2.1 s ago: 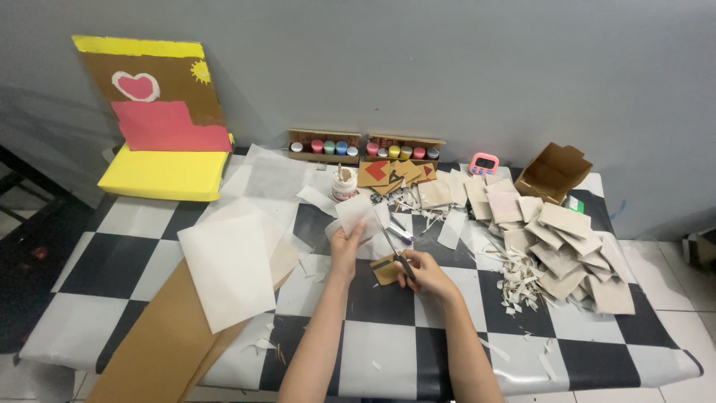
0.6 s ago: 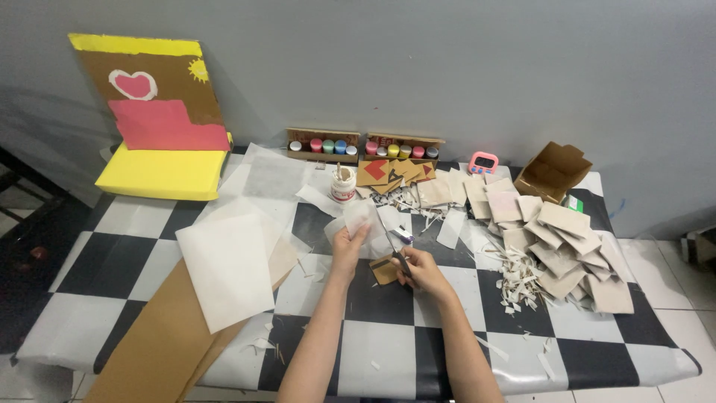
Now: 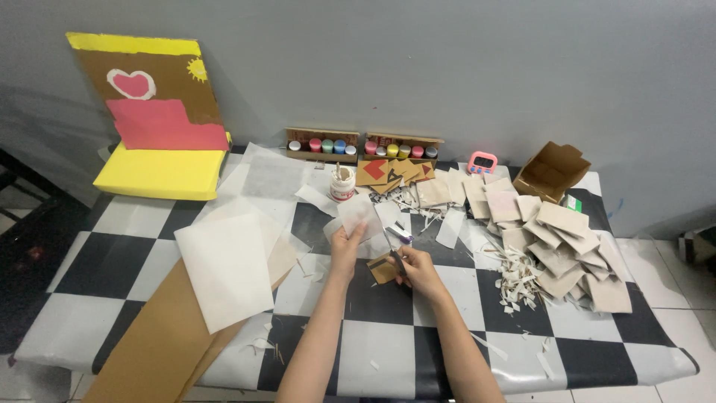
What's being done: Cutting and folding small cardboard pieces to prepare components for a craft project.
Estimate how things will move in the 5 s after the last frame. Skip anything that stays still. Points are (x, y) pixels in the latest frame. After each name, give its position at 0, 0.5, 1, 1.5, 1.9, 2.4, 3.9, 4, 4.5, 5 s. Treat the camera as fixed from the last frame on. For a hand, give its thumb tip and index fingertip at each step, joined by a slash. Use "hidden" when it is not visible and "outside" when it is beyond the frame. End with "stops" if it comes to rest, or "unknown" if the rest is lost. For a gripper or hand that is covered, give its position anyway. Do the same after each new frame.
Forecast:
black-handled scissors: (390, 246) (420, 228) (419, 222) (434, 225) (475, 234) (405, 233) (392, 247) stops
small translucent white paper piece: (358, 215) (360, 215) (376, 226) (374, 225) (371, 224) (355, 216) stops
left hand: (364, 224)/(365, 220) (366, 226)/(362, 214) (386, 235)/(374, 208) (384, 233)/(374, 209) (376, 230)/(348, 197) (371, 228)/(361, 210) (380, 234)/(366, 209) stops
right hand: (387, 258)/(394, 267) (411, 237)/(408, 243) (399, 245)/(407, 241) (415, 244)/(423, 224) (461, 240)/(456, 224) (386, 254)/(398, 240) (385, 268)/(397, 271) stops

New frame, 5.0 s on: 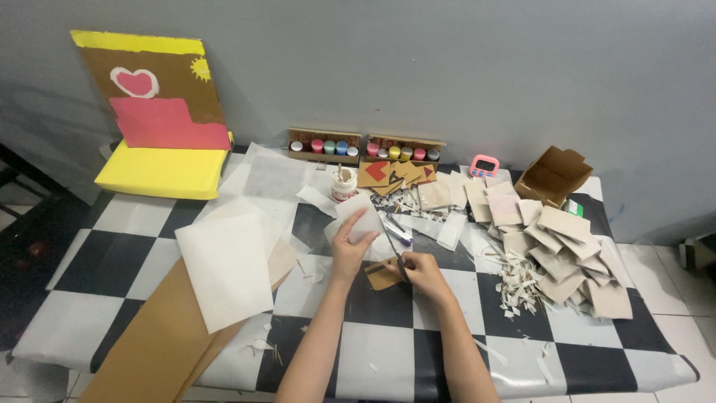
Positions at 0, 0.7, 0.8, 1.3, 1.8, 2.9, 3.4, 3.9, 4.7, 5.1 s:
black-handled scissors: (395, 250) (396, 250) (396, 250) (394, 252) (396, 252) (398, 253) (399, 250) (400, 251) (416, 233) (423, 215)
small translucent white paper piece: (360, 217) (362, 219) (362, 219) (362, 220) (359, 220) (372, 227) (374, 226) (372, 225) (379, 227) (388, 237)
left hand: (381, 236)/(366, 209) (383, 237)/(368, 210) (384, 237)/(369, 210) (386, 238)/(370, 210) (382, 238)/(366, 211) (392, 248)/(379, 217) (394, 248)/(380, 218) (394, 248)/(381, 218) (386, 238)/(392, 221) (384, 247)/(399, 224)
right hand: (387, 269)/(399, 275) (386, 268)/(399, 276) (386, 268)/(399, 275) (384, 265)/(397, 275) (386, 268)/(399, 277) (385, 267)/(398, 277) (386, 264)/(397, 276) (384, 262)/(396, 275) (395, 244)/(402, 240) (406, 225)/(405, 229)

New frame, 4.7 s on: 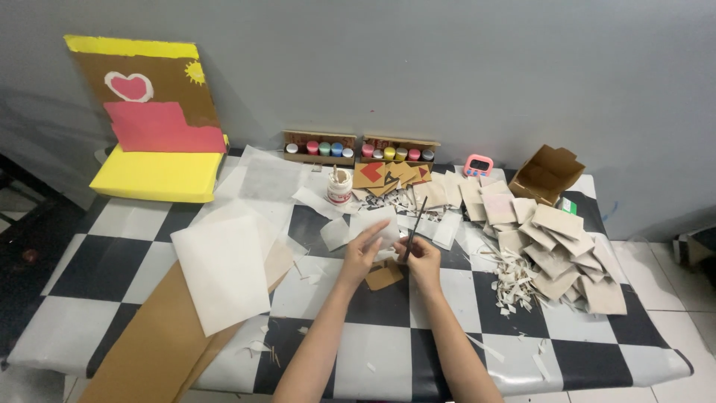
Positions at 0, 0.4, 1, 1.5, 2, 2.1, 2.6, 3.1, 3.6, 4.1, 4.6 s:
black-handled scissors: (413, 233) (419, 216) (428, 215) (422, 216) (425, 217) (427, 218) (432, 216) (432, 216) (437, 211) (410, 220) (416, 216)
small translucent white paper piece: (376, 227) (385, 238) (392, 216) (382, 218) (383, 218) (384, 220) (388, 222) (389, 234) (366, 206) (361, 212) (366, 218)
left hand: (383, 239)/(388, 221) (381, 247)/(395, 225) (394, 239)/(387, 219) (383, 224)/(380, 221) (385, 227)/(382, 222) (384, 225)/(382, 219) (375, 224)/(366, 200) (376, 224)/(384, 220) (367, 217)/(354, 203) (361, 221)/(358, 207) (362, 227)/(363, 205)
right hand: (392, 244)/(399, 240) (403, 225)/(402, 229) (402, 228)/(406, 231) (400, 230)/(404, 230) (402, 231)/(406, 230) (406, 229)/(409, 228) (409, 228)/(413, 229) (410, 230)/(413, 233) (419, 220)/(415, 221) (402, 236)/(391, 245) (405, 231)/(394, 240)

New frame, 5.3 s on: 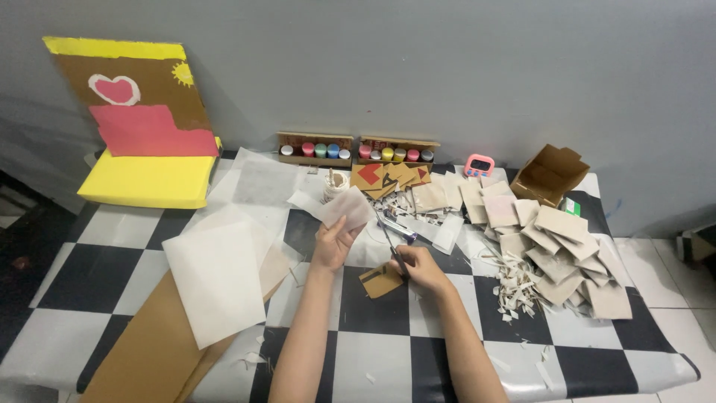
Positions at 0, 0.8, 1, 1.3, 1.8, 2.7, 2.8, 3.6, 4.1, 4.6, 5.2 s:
small translucent white paper piece: (346, 210) (351, 212) (351, 212) (351, 211) (350, 211) (354, 212) (353, 212) (357, 215) stops
left hand: (346, 216)/(343, 197) (352, 220)/(349, 201) (352, 219)/(349, 202) (351, 220)/(348, 202) (351, 218)/(347, 200) (352, 221)/(350, 204) (355, 221)/(352, 203) (357, 222)/(354, 205) stops

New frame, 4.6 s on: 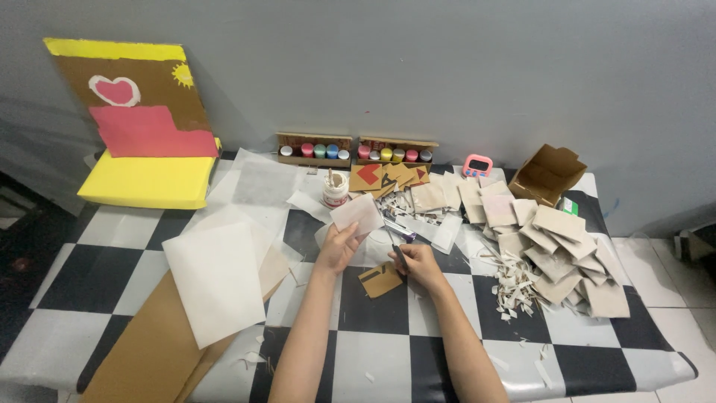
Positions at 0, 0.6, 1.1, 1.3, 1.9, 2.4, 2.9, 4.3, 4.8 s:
black-handled scissors: (394, 243) (394, 243) (394, 242) (394, 242) (413, 225) (400, 234) (400, 239) (392, 246) (407, 253)
left hand: (358, 225)/(356, 207) (360, 224)/(359, 206) (361, 227)/(360, 208) (360, 226)/(359, 208) (359, 226)/(357, 207) (351, 218)/(341, 204) (355, 219)/(348, 211) (343, 217)/(340, 208) (349, 219)/(343, 208)
right hand: (387, 253)/(397, 267) (387, 252)/(398, 266) (388, 252)/(397, 266) (388, 251)/(398, 266) (404, 236)/(402, 247) (406, 251)/(408, 241) (403, 253)/(408, 243) (399, 259)/(399, 247) (386, 282)/(390, 270)

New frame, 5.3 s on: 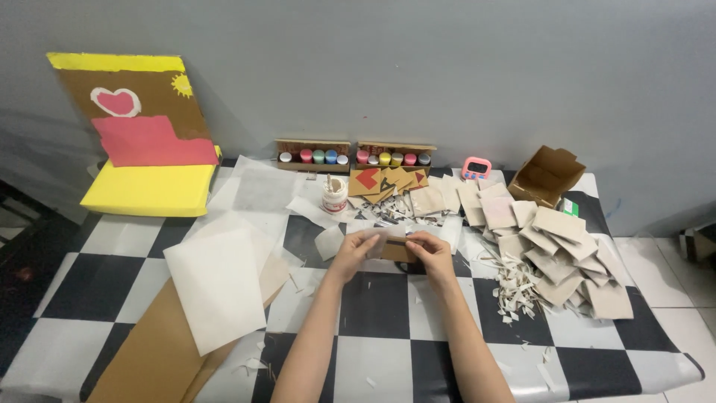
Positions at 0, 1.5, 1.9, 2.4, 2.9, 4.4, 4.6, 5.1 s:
small translucent white paper piece: (383, 238) (390, 236) (391, 236) (394, 234) (393, 229) (391, 226) stops
small brown cardboard card with dark marking: (399, 249) (395, 250) (395, 248) (399, 245) (397, 241) (394, 238) stops
left hand: (378, 236)/(382, 235) (382, 234)/(394, 232) (380, 236)/(390, 240) (383, 241)/(390, 239) (384, 241)/(389, 230) (382, 238)/(382, 225) (379, 238)/(378, 224) (379, 235)/(375, 212)
right hand: (406, 245)/(408, 239) (405, 248)/(411, 252) (403, 246)/(412, 253) (406, 242)/(412, 246) (408, 239)/(411, 242) stops

